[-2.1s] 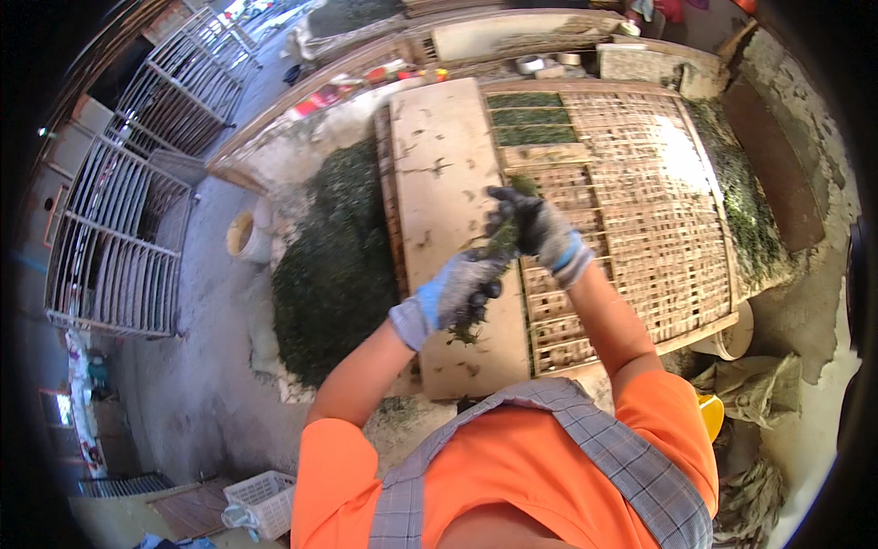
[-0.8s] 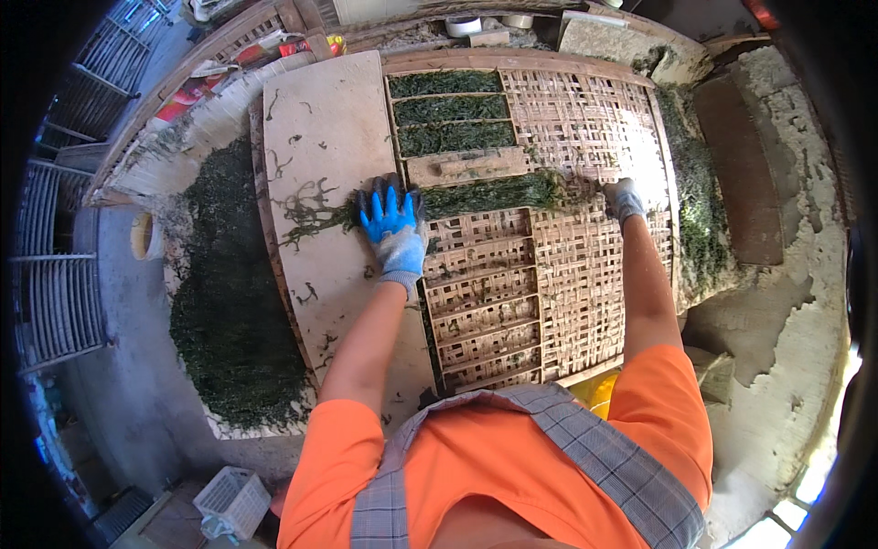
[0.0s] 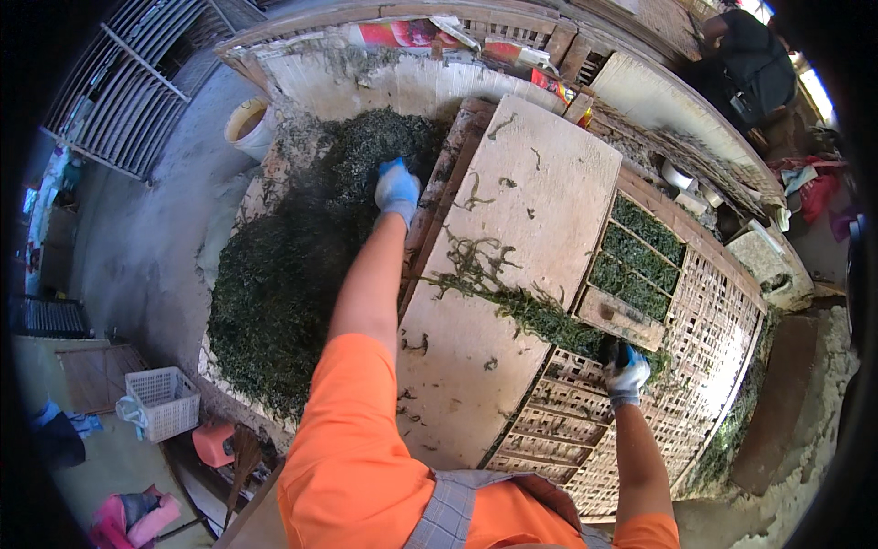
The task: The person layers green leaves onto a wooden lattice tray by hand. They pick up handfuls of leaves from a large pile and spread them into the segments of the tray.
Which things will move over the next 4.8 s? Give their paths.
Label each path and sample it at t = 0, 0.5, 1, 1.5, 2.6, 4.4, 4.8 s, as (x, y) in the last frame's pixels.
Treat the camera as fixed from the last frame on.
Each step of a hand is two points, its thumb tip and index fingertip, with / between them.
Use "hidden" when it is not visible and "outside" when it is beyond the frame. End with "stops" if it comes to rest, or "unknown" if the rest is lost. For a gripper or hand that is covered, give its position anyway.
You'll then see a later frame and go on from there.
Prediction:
bunch of green leaves: (565, 329) (569, 331) (574, 321) (623, 398) (596, 337) (603, 345) (612, 352)
bunch of green leaves: hidden (357, 176) (330, 97) (812, 261) (621, 350) hidden hidden
left hand: (412, 173)/(403, 167) (379, 193)/(362, 183) (312, 77)/(324, 66) (808, 246)/(819, 215) (498, 322)/(482, 262) (578, 330)/(594, 314) (450, 314)/(435, 294)
right hand: (609, 360)/(620, 347) (609, 363)/(622, 348) (604, 352)/(616, 336) (735, 371)/(704, 295) (558, 354)/(561, 320) (595, 354)/(597, 334) (523, 323)/(536, 302)

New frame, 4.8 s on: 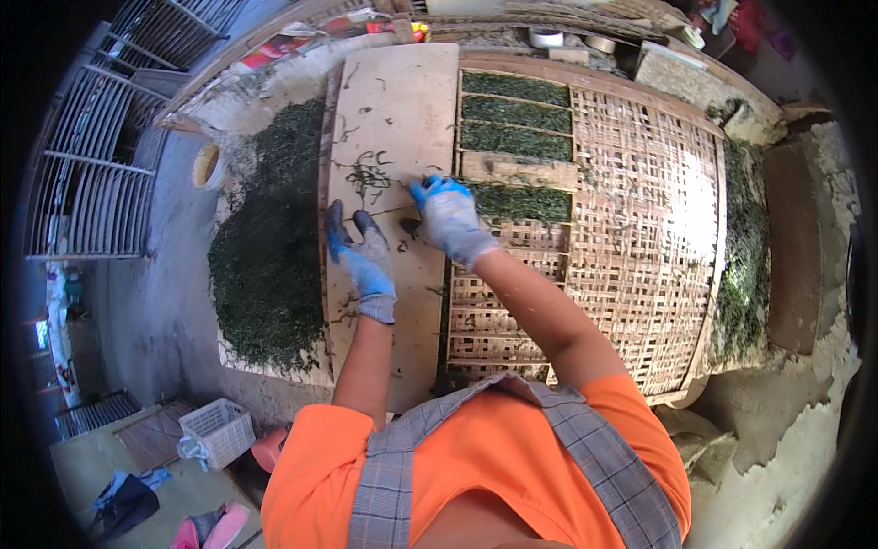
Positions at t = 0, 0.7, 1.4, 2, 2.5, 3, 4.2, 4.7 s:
flat wooden block: (519, 172) (519, 172) (519, 172) (505, 167) (510, 201) (490, 216) stops
bunch of green leaves: (519, 203) (489, 199) (494, 186) stops
bunch of green leaves: hidden hidden hidden hidden hidden hidden (197, 270) (96, 289)
left hand: (346, 220)/(330, 210) (458, 200)/(458, 170) (455, 205)/(456, 183) (459, 196)/(454, 179) (374, 162)/(367, 157) (354, 325)/(362, 321) (229, 381)/(224, 369) (223, 297)/(199, 268)
right hand: (414, 206)/(421, 187) (505, 224)/(509, 180) (500, 173)/(501, 143) (521, 183)/(515, 164) (551, 193)/(539, 176) (535, 268)/(534, 267) (181, 262)/(175, 242) (46, 272)/(45, 255)

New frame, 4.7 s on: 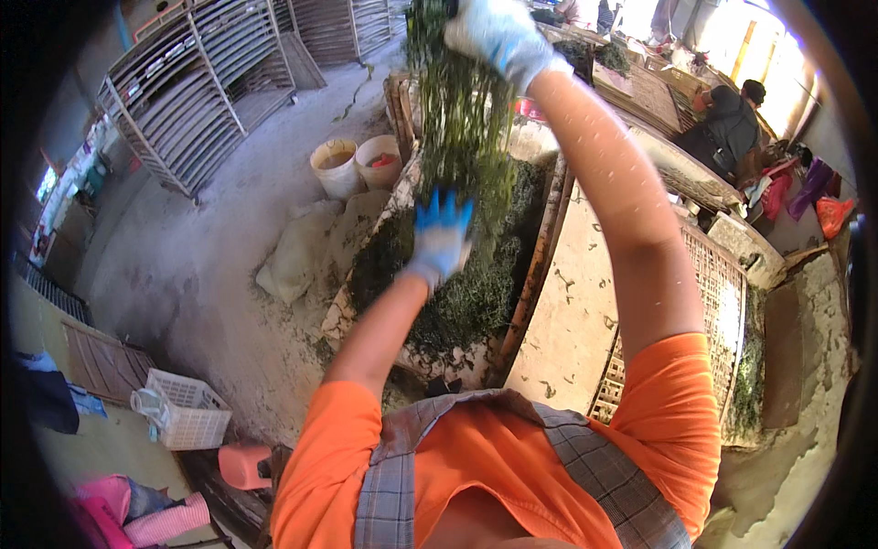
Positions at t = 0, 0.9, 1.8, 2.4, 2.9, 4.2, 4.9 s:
bunch of green leaves: (460, 103) (471, 221) (427, 95) (331, 81) (386, 150) (436, 234) (640, 329)
left hand: (476, 242)/(471, 203) (445, 178)/(464, 179) (408, 35)/(433, 43) (325, 12)/(351, 9) (329, 66)/(360, 60) (424, 203)/(436, 204) (642, 318)/(644, 327)
right hand: (462, 19)/(461, 12) (475, 286)/(466, 258) (438, 248)/(439, 235) (472, 296)/(467, 294) (449, 248)/(447, 249) (453, 229)/(449, 221) (650, 302)/(617, 291)

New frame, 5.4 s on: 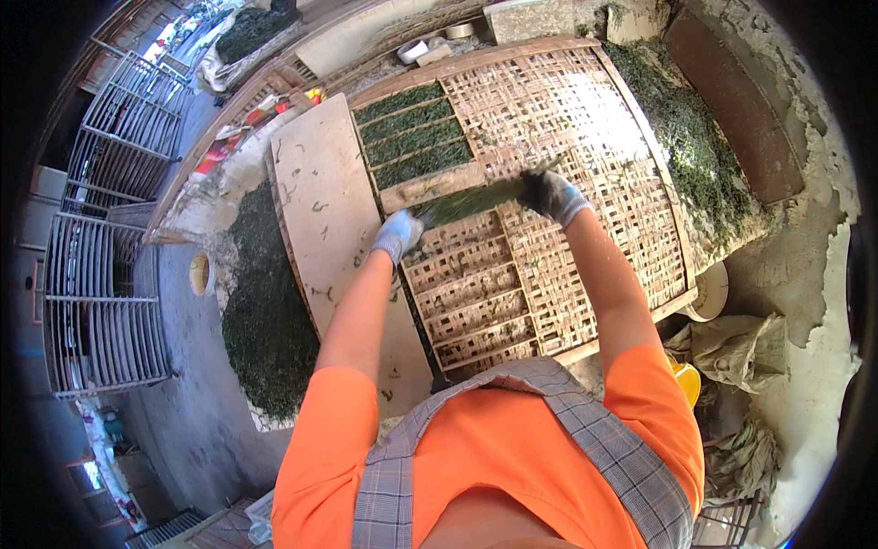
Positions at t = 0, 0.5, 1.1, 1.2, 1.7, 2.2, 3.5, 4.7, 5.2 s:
bunch of green leaves: (466, 203) (438, 217) (414, 225) (416, 231) (445, 235) (443, 238) (445, 218) (444, 217) (437, 217)
bunch of green leaves: hidden hidden hidden hidden hidden (267, 244) (449, 197) hidden hidden
left hand: (425, 231)/(423, 231) (386, 238)/(390, 240) (328, 243)/(321, 237) (278, 250)/(274, 250) (287, 202)/(283, 204) (270, 247)/(270, 244) (393, 217)/(412, 188) (384, 254)/(371, 231) (425, 245)/(419, 222)
right hand: (528, 188)/(522, 182) (471, 218)/(458, 210) (429, 227)/(436, 220) (437, 230)/(442, 220) (461, 235)/(462, 223) (464, 243)/(465, 224) (492, 198)/(484, 189) (422, 256)/(407, 239) (459, 223)/(448, 204)

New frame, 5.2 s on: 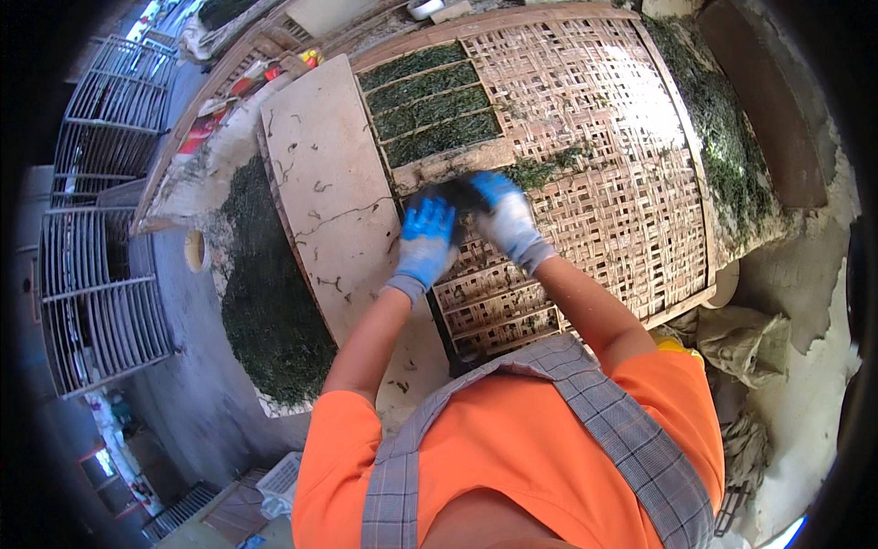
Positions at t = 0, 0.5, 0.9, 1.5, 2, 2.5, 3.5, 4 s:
bunch of green leaves: (456, 196) (450, 201) (470, 193) (454, 196) (472, 195) (474, 193) (445, 200) (445, 200)
left hand: (440, 226)/(434, 200) (536, 190)/(533, 152) (459, 212)/(458, 184) (343, 218)/(334, 210) (460, 205)/(468, 185) (456, 210)/(443, 196) (366, 243)/(347, 235) (388, 215)/(381, 198)
right hand: (482, 205)/(470, 183) (470, 221)/(469, 205) (474, 229)/(482, 196) (530, 199)/(526, 176) (491, 179)/(483, 180) (468, 174)/(444, 123) (465, 182)/(465, 176) (478, 183)/(470, 164)

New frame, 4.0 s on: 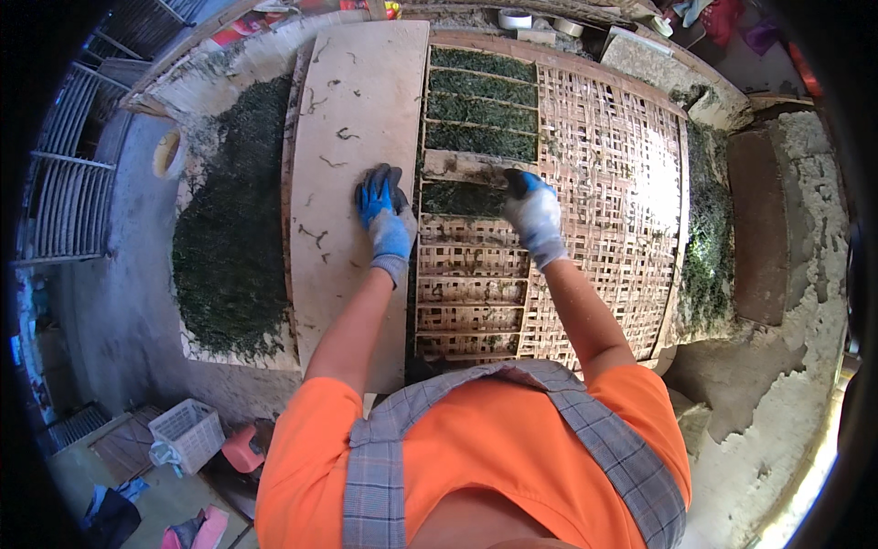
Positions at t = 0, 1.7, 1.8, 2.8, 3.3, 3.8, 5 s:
flat wooden block: (476, 169) (471, 209) stops
bunch of green leaves: hidden (247, 291) (246, 296) (38, 278) (107, 275) (199, 291) (165, 270)
left hand: (404, 190)/(405, 171) (246, 342)/(247, 335) (243, 354)/(244, 346) (87, 278)/(80, 240) (156, 306)/(138, 277) (164, 255)/(167, 260) (142, 246)/(152, 230)
right hand: (497, 198)/(496, 177) (253, 312)/(256, 263) (251, 316)/(243, 269) unknown

